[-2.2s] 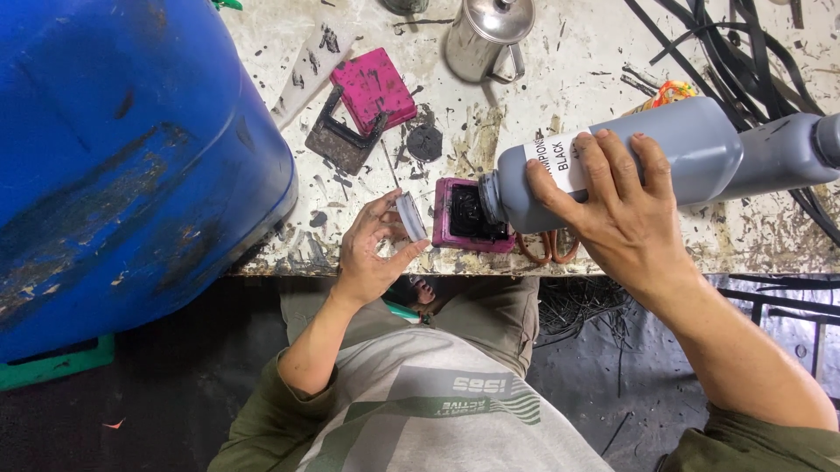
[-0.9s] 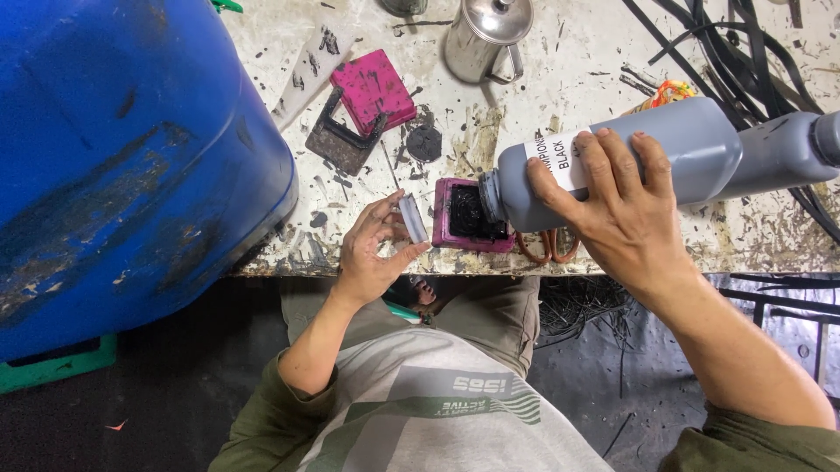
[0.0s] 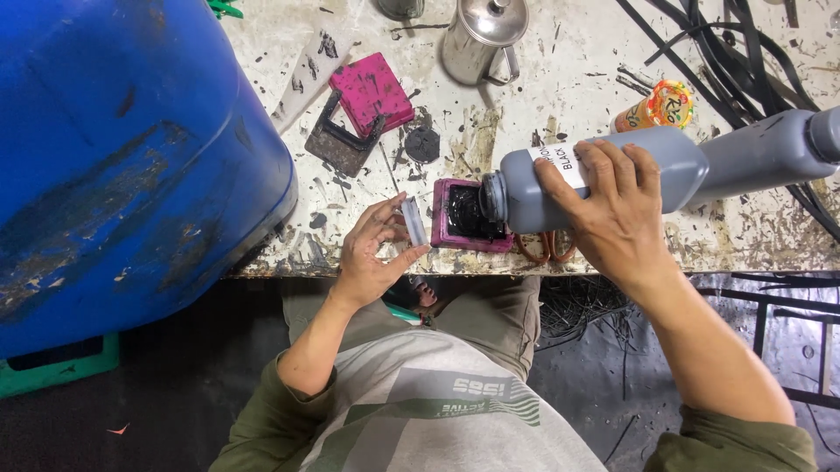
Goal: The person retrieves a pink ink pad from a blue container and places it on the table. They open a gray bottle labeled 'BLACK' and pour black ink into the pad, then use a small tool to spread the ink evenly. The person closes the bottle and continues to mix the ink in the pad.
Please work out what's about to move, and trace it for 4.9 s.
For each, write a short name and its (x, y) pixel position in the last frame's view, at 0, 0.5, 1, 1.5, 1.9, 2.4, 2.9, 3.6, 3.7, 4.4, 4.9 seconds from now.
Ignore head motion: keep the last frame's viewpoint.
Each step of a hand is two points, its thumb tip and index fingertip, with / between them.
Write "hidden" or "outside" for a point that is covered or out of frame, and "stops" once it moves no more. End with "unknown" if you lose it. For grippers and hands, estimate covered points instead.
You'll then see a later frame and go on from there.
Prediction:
gray bottle labeled BLACK: (597, 180) (574, 193) (574, 190) (571, 189) (573, 187) (574, 187) (575, 189) (577, 190) (577, 191) (579, 193) (568, 190)
light gray bottle cap: (413, 223) (423, 216) (407, 225) (385, 240) stops
thin metal rod: (388, 168) (388, 168) (388, 168) (388, 168) (381, 148) (387, 150) (458, 245) (491, 241) (492, 239) (488, 238) (478, 242)
left hand: (425, 250)/(405, 200) (430, 248)/(415, 186) (413, 258)/(397, 205) (399, 197)/(381, 189) (394, 190)/(387, 191) (395, 187)/(391, 190) (458, 242)/(455, 230) (494, 253)/(489, 242) (495, 252)/(490, 242) (494, 246)/(489, 238) (481, 245)/(477, 237)
right hand: (568, 190)/(544, 159) (559, 225)/(555, 159) (555, 226)/(554, 158) (556, 225)/(555, 157) (554, 220)/(553, 155) (554, 220)/(553, 156) (551, 223)/(554, 161) (554, 224)/(551, 165) (555, 223)/(552, 164) (554, 225)/(551, 166) (544, 223)/(545, 161)

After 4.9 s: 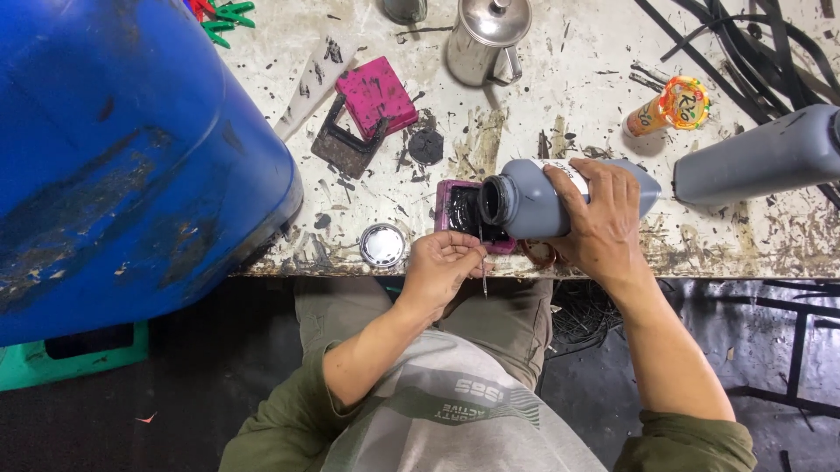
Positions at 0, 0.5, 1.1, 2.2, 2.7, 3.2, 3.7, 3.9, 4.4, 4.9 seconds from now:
gray bottle labeled BLACK: (568, 198) (571, 185) (663, 137) (596, 47) (602, 58) stops
thin metal rod: (482, 249) (476, 251) (474, 248) (477, 245) (487, 250) (496, 253) (514, 222) (512, 206) (493, 221) (501, 234)
left hand: (485, 252)/(482, 243) (480, 249)/(475, 242) (478, 248)/(472, 241) (479, 253)/(476, 247) (490, 250)/(483, 244) (495, 249)/(482, 241) (363, 246)/(352, 238) (355, 245)/(347, 239) stops
right hand: (553, 229)/(550, 167) (550, 226)/(585, 150) (588, 161)/(656, 79) (564, 50)/(658, 25) (515, 278)/(507, 255) (509, 276)/(500, 267) (524, 228)/(518, 222) (519, 210)/(515, 209) (501, 227)/(496, 227) (515, 242)/(506, 242)

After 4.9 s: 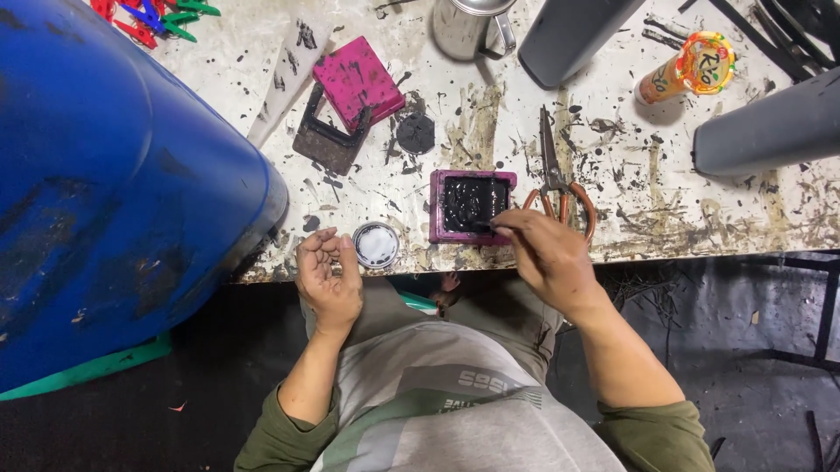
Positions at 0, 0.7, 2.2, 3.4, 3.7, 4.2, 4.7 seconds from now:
light gray bottle cap: (375, 244) (375, 244) (375, 244) (374, 241) (377, 242) (452, 230) (602, 143)
thin metal rod: (491, 224) (502, 212) (487, 207) (503, 169) (521, 179) hidden hidden
left hand: (341, 238)/(332, 231) (345, 237)/(334, 228) (372, 247)/(329, 221) (393, 263)/(353, 209) (394, 264)/(355, 213) (467, 263)/(419, 190) (620, 202)/(592, 68)
right hand: (508, 231)/(498, 232) (513, 215)/(504, 217) (502, 213)/(489, 216) (514, 171)/(510, 159) (537, 185)/(550, 153) (494, 239)/(495, 181) (650, 143)/(617, 79)

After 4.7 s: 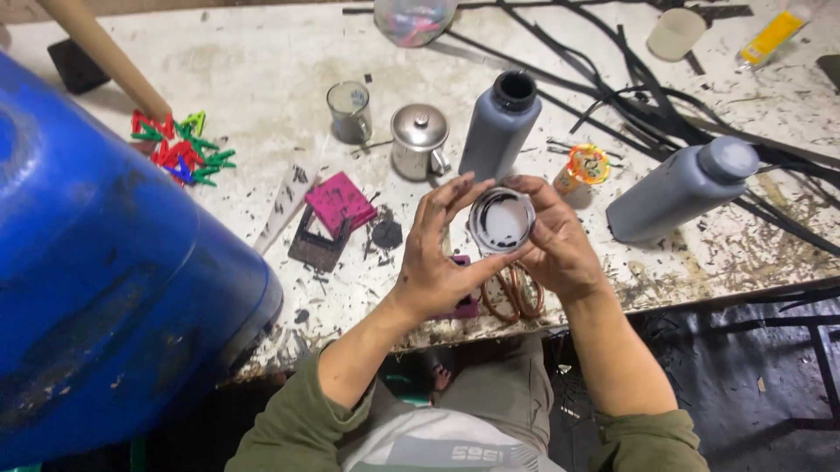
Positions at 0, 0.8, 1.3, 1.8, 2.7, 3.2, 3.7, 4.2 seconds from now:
light gray bottle cap: (501, 220) (512, 86) (510, 84) (511, 87) (511, 84) (506, 87) (504, 88) (519, 102)
left hand: (519, 256)/(473, 176) (521, 137)/(474, 97) (521, 138)/(479, 109) (521, 142)/(480, 108) (519, 146)/(478, 105) (516, 146)/(481, 111) (518, 147)/(479, 113) (515, 157)/(478, 111)
right hand: (535, 218)/(510, 182) (504, 108)/(493, 75) (504, 113)/(495, 69) (504, 116)/(499, 80) (479, 94)/(502, 63) (486, 106)/(518, 80) (488, 96)/(525, 100) (665, 176)/(792, 149)

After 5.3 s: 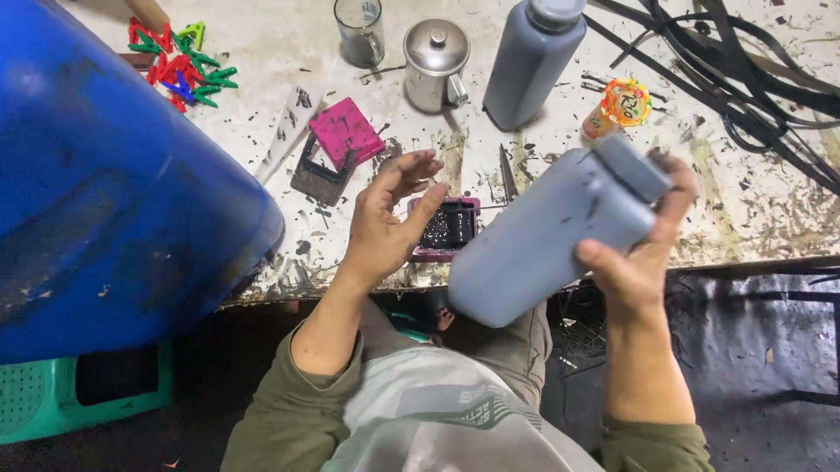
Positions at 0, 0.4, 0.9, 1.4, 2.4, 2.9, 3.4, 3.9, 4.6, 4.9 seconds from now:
plain gray bottle: (551, 236) (482, 275) (462, 295) (544, 258) (541, 249) (447, 280) (478, 247) (582, 246) (543, 250) (544, 245)
dark gray bottle cap: (633, 168) (545, 207) (512, 246) (635, 207) (649, 199) (481, 239) (519, 173) (620, 182) (578, 203) (567, 197)
left hand: (442, 192)/(431, 154) (395, 204)/(396, 176) (370, 211)/(386, 193) (372, 221)/(386, 200) (353, 193)/(374, 187) (385, 214)/(406, 196) (468, 296)/(448, 215) (482, 207)/(484, 191) (598, 214)/(582, 192) (588, 200)/(564, 186)
right hand: (591, 250)/(659, 158) (477, 299)/(558, 187) (536, 307)/(581, 210) (632, 203)/(652, 196) (490, 285)/(540, 214) (538, 249)/(604, 179) (480, 273)/(547, 178) (548, 279)/(613, 211) (520, 288)/(584, 201) (513, 283)/(582, 206)

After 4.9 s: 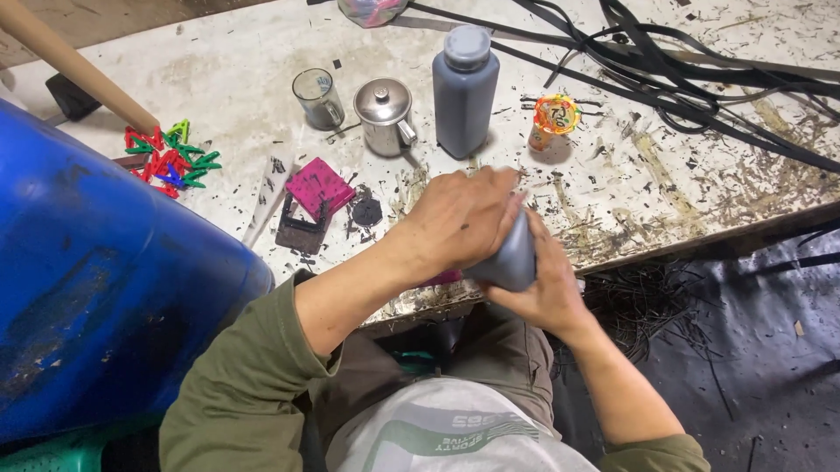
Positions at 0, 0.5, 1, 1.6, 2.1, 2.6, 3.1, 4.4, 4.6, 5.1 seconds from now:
plain gray bottle: (508, 252) (506, 224) (503, 220) (502, 216) (497, 218) (498, 217) (506, 214) (521, 224) (510, 228) (508, 234)
dark gray bottle cap: (503, 203) (480, 198) (476, 193) (471, 188) (461, 191) (461, 193) (440, 179) (419, 196) stops
left hand: (521, 201)/(504, 195) (488, 203)/(484, 169) (492, 188)/(469, 175) (497, 183)/(470, 149) (475, 211)/(468, 155) (468, 173)/(446, 179) (442, 205)/(442, 153) (402, 203)/(394, 168) (383, 207)/(379, 197) (470, 228)/(465, 220)
right hand: (486, 291)/(529, 209) (491, 268)/(531, 188) (491, 261)/(529, 187) (493, 260)/(527, 182) (490, 257)/(521, 183) (489, 258)/(523, 183) (497, 259)/(536, 181) (513, 264)/(548, 190) (508, 270)/(531, 192) (505, 278)/(529, 200)

